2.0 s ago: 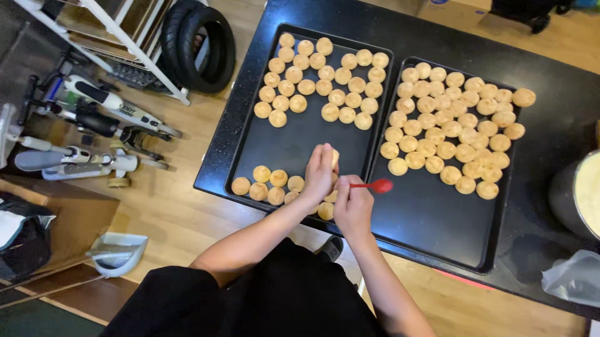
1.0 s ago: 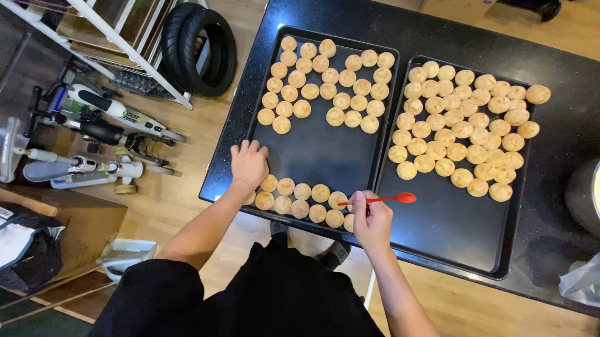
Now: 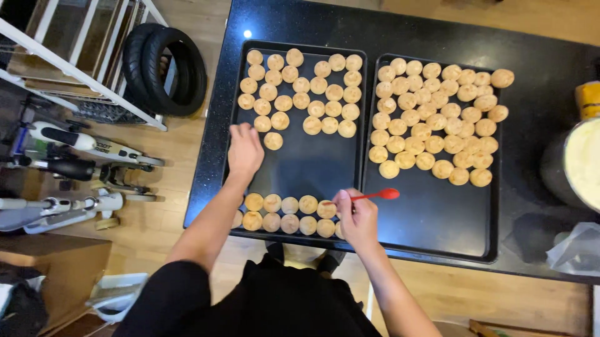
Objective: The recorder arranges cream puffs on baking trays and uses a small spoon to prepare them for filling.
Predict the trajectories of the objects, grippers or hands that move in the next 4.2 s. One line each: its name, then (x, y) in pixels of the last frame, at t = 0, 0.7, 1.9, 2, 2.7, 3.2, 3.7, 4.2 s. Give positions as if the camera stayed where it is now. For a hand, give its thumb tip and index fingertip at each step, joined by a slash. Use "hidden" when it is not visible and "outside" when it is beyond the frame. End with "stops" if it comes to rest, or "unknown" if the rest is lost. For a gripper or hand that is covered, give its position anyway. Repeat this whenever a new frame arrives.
red plastic spoon: (366, 197) (377, 165) (350, 195) (369, 172) (388, 205) (403, 206) (409, 214) (401, 204)
golden cream puff: hidden (316, 177) (325, 173) (328, 176) (298, 180) (281, 182) (277, 186) (277, 186)
golden cream puff: hidden (312, 206) hidden hidden hidden hidden (258, 186) (258, 186)
golden cream puff: (262, 124) (262, 124) (262, 124) (262, 124) (262, 124) (262, 124) (268, 97) hidden
left hand: (254, 130)/(250, 127) (306, 157)/(329, 165) (309, 158)/(326, 163) (318, 163)/(331, 170) (293, 185)/(287, 170) (287, 186)/(280, 174) (283, 121)/(264, 92) (276, 128)/(270, 122)
right hand: (342, 191)/(336, 201) (335, 164)/(327, 178) (326, 192)/(325, 196) (339, 181)/(332, 195) (368, 198)/(356, 210) (384, 198)/(370, 210) (390, 205)/(376, 215) (381, 197)/(368, 208)

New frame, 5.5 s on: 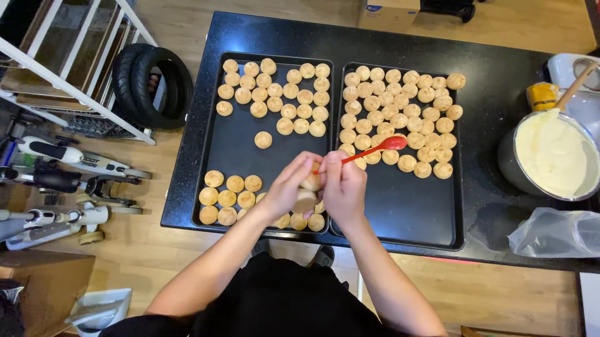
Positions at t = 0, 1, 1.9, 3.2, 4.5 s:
red plastic spoon: (366, 153) (332, 196) (343, 191) (366, 183) (442, 180)
golden cream puff: (312, 178) (293, 166) (291, 170) (277, 191) (277, 191)
golden cream puff: (304, 200) (294, 182) hidden hidden (260, 188)
golden cream puff: (304, 111) (304, 111) (304, 111) hidden (372, 190)
golden cream puff: (301, 125) (301, 125) (301, 125) hidden (368, 216)
left hand: (308, 158)/(324, 166) (279, 158)/(297, 157) (296, 170)/(288, 164) (296, 121)/(289, 113) (362, 175)/(381, 178)
right hand: (332, 155)/(323, 171) (302, 180)/(298, 184) (324, 184)/(316, 196) (348, 178)/(339, 188) (410, 180)/(394, 193)

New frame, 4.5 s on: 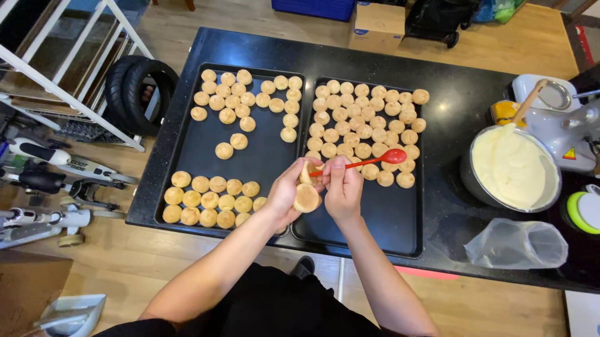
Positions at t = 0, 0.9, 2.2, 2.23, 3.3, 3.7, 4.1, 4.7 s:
red plastic spoon: (366, 162) (357, 190) (341, 171) (341, 171) (341, 164) (332, 137) (331, 132) (327, 161)
golden cream puff: (307, 172) (306, 175) (280, 190) (279, 191) (270, 193) stops
golden cream puff: (306, 198) (309, 196) hidden hidden (258, 199) stops
golden cream puff: (291, 121) (291, 121) (291, 121) (291, 121) (264, 133) (274, 139) (294, 147) (301, 151)
golden cream puff: (247, 124) (247, 124) (247, 124) (247, 124) (264, 143) (270, 150) (284, 162) (294, 170)
left hand: (299, 159)/(317, 162) (299, 160)/(313, 164) (269, 183)/(273, 177) (268, 182)/(272, 173) (267, 132)/(259, 121) (260, 120)/(271, 123) (278, 121)/(299, 125) (288, 133)/(307, 136)
right hand: (338, 162)/(326, 174) (328, 183)/(320, 192) (328, 166)/(318, 177) (328, 165)/(318, 176) (327, 159)/(317, 171) (314, 132)/(305, 145) (304, 124)/(299, 136) (299, 140)/(298, 145)

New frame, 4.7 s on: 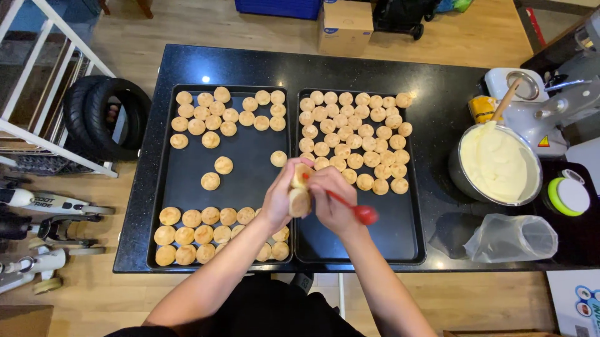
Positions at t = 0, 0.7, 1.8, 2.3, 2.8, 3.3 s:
red plastic spoon: (345, 202) (333, 198) (326, 191) (332, 183) (333, 180) (319, 170)
golden cream puff: (301, 175) (289, 178) hidden (249, 181) stops
golden cream puff: (299, 201) (287, 200) hidden (231, 181) stops
left hand: (292, 165)/(312, 167) (271, 168)/(290, 165) (259, 190)/(253, 182) (189, 139)/(166, 125) (212, 120)/(196, 96) (210, 111)/(201, 108)
right hand: (313, 181)/(310, 185) (299, 191)/(294, 201) (315, 181)/(302, 187) (324, 174)/(312, 181) (325, 172)/(313, 179) (309, 164)/(299, 173)

